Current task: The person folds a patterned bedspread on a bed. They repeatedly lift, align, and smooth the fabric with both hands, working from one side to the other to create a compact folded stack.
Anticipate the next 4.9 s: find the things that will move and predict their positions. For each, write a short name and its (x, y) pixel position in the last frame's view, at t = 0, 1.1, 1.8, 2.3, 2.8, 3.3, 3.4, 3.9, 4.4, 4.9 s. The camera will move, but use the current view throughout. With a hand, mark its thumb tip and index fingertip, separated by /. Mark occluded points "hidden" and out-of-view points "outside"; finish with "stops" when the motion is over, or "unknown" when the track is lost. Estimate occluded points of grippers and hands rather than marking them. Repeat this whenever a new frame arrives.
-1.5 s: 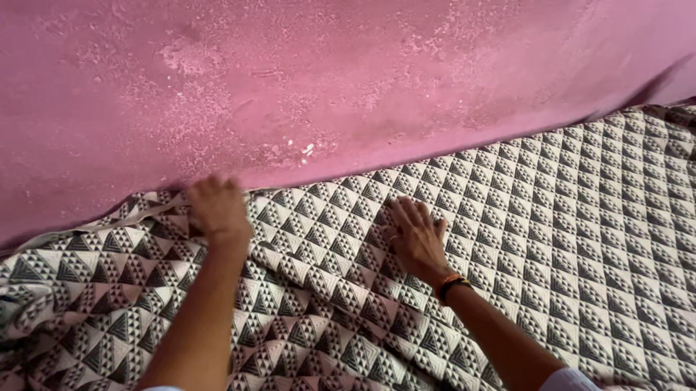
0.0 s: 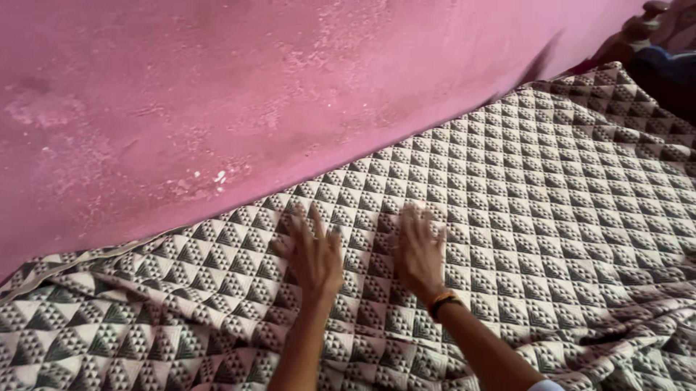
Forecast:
black and white triangle-patterned bedspread: (402, 277) (463, 269) (498, 260) (501, 263) (500, 260) (518, 258) (524, 256) (553, 218) (548, 185) (517, 190)
left hand: (337, 228)/(311, 202) (414, 257)/(392, 222) (468, 274)/(442, 238) (467, 269)/(452, 253) (454, 213)/(446, 189) (495, 191)/(478, 168) (503, 182)/(484, 158) (530, 157)/(515, 127) (548, 152)/(521, 109) (553, 140)/(498, 109)
right hand: (391, 238)/(408, 209) (508, 241)/(516, 214) (525, 246)/(519, 214) (546, 237)/(540, 213) (554, 201)/(560, 177) (579, 182)/(589, 161) (589, 176)/(599, 155) (637, 132)/(645, 108) (633, 109)/(640, 88) (578, 101)/(604, 85)

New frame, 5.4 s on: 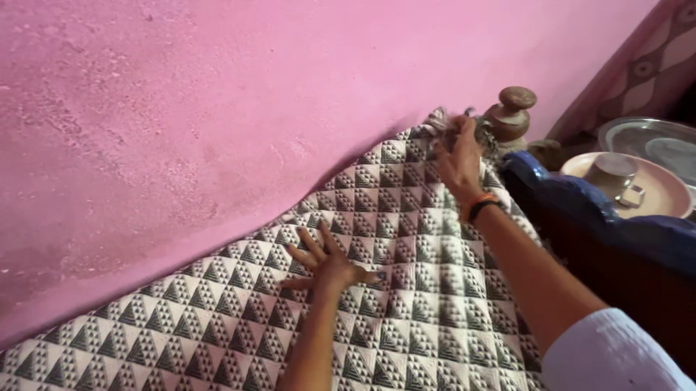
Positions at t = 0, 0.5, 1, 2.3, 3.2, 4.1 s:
black and white triangle-patterned bedspread: (337, 299) (362, 316) (361, 337) outside outside outside
left hand: (381, 277)/(316, 223) (385, 279)/(318, 223) (376, 278)/(320, 226) (228, 369)/(211, 330) outside/(149, 372) outside
right hand: (441, 153)/(457, 128) (371, 229)/(372, 198) (404, 253)/(407, 224) (307, 329)/(318, 287) outside/(209, 348) outside

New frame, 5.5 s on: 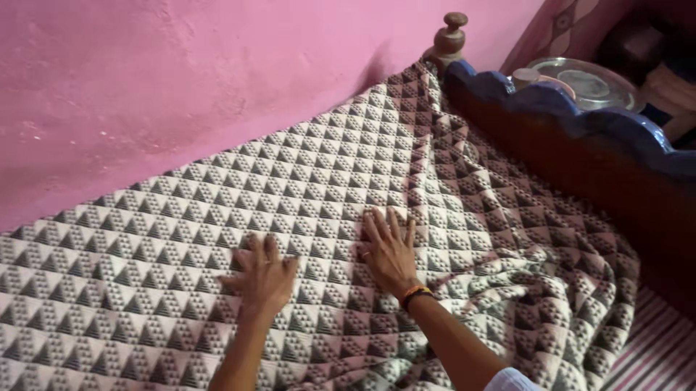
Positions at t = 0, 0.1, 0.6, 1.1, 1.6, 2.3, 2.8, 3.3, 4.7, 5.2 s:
black and white triangle-patterned bedspread: (332, 266) (343, 261) (363, 245) (366, 233) (371, 236) (371, 241) (329, 250) (320, 256) (221, 296) (224, 321)
left hand: (295, 260)/(267, 239) (331, 257)/(300, 232) (405, 253)/(372, 215) (438, 221)/(423, 180) (436, 224)/(415, 190) (424, 245)/(397, 213) (359, 258)/(338, 230) (330, 267)/(307, 238) (181, 352)/(152, 317) (136, 381)/(117, 332)
right hand: (364, 249)/(371, 215) (377, 244)/(384, 215) (492, 201)/(488, 183) (500, 194)/(492, 163) (503, 196)/(500, 172) (445, 225)/(444, 198) (396, 239)/(398, 207) (363, 231)/(366, 203) (275, 307)/(281, 272) (265, 324)/(272, 288)

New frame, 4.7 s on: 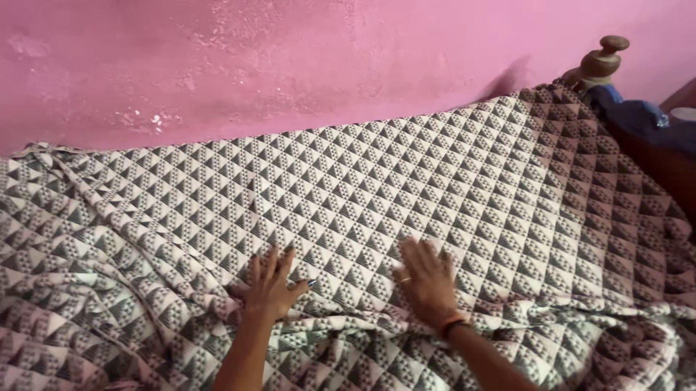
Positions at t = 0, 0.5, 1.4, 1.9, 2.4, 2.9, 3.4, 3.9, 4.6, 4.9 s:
black and white triangle-patterned bedspread: (348, 250) (347, 270) (292, 292) (306, 277) (332, 260) (325, 256) (303, 242) (270, 252) (224, 277) (230, 281)
left hand: (308, 283)/(293, 249) (275, 291)/(269, 250) (241, 244)/(240, 238) (253, 257)/(249, 227) (286, 278)/(282, 245) (320, 252)/(323, 219) (207, 211)/(195, 185) (191, 228)/(190, 200) (106, 240)/(78, 216) (98, 238)/(95, 235)
right hand: (392, 274)/(401, 247) (381, 284)/(392, 257) (332, 268)/(333, 252) (314, 259)/(324, 229) (306, 260)/(309, 234) (337, 247)/(342, 217) (338, 244)/(340, 216) (262, 254)/(270, 226) (194, 266)/(207, 247) (212, 271)/(207, 252)

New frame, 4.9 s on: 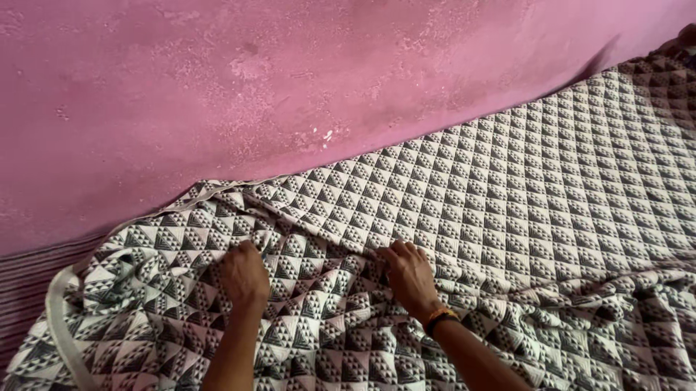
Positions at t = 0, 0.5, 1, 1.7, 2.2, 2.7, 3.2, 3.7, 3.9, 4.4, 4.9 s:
black and white triangle-patterned bedspread: (402, 272) (399, 268) (407, 271) (418, 283) (415, 284) (419, 289) (416, 282) (385, 285) (382, 280) (378, 288) (345, 292)
left hand: (249, 255)/(243, 252) (238, 240)/(225, 219) (229, 257)/(215, 250) (300, 293)/(286, 274) (289, 315)/(308, 288) (287, 325)/(271, 335) (285, 304)/(274, 294) (152, 299)/(121, 265) (132, 305)/(63, 281) (130, 298)/(113, 294) (24, 266)/(28, 277)
right hand: (386, 265)/(378, 248) (391, 265)/(380, 243) (390, 274)/(377, 256) (390, 292)/(388, 268) (385, 280)/(379, 271) (368, 270)/(381, 283) (356, 286)/(360, 252) (328, 270)/(337, 240) (302, 272)/(313, 241) (238, 283)/(251, 252) (198, 294)/(214, 272)

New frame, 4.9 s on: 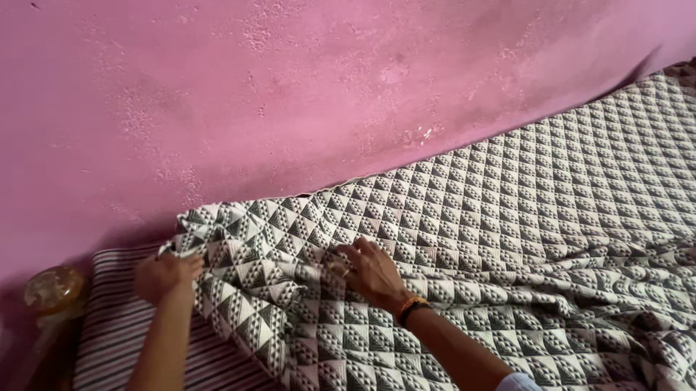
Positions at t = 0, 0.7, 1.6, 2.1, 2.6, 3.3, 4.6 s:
black and white triangle-patterned bedspread: (462, 266) (444, 268) (421, 272) (398, 272) (384, 269) (384, 272) (438, 273)
left hand: (174, 248)/(174, 259) (206, 252)/(123, 231) (125, 290)/(110, 269) (84, 252)/(30, 259) (95, 245)/(57, 237) (173, 250)/(152, 229) (375, 264)/(355, 235)
right hand: (334, 269)/(340, 251) (341, 266)/(348, 265) (314, 270)/(317, 270) (321, 252)/(319, 246) (311, 247)/(310, 237) (320, 269)/(320, 237) (411, 284)/(414, 250)

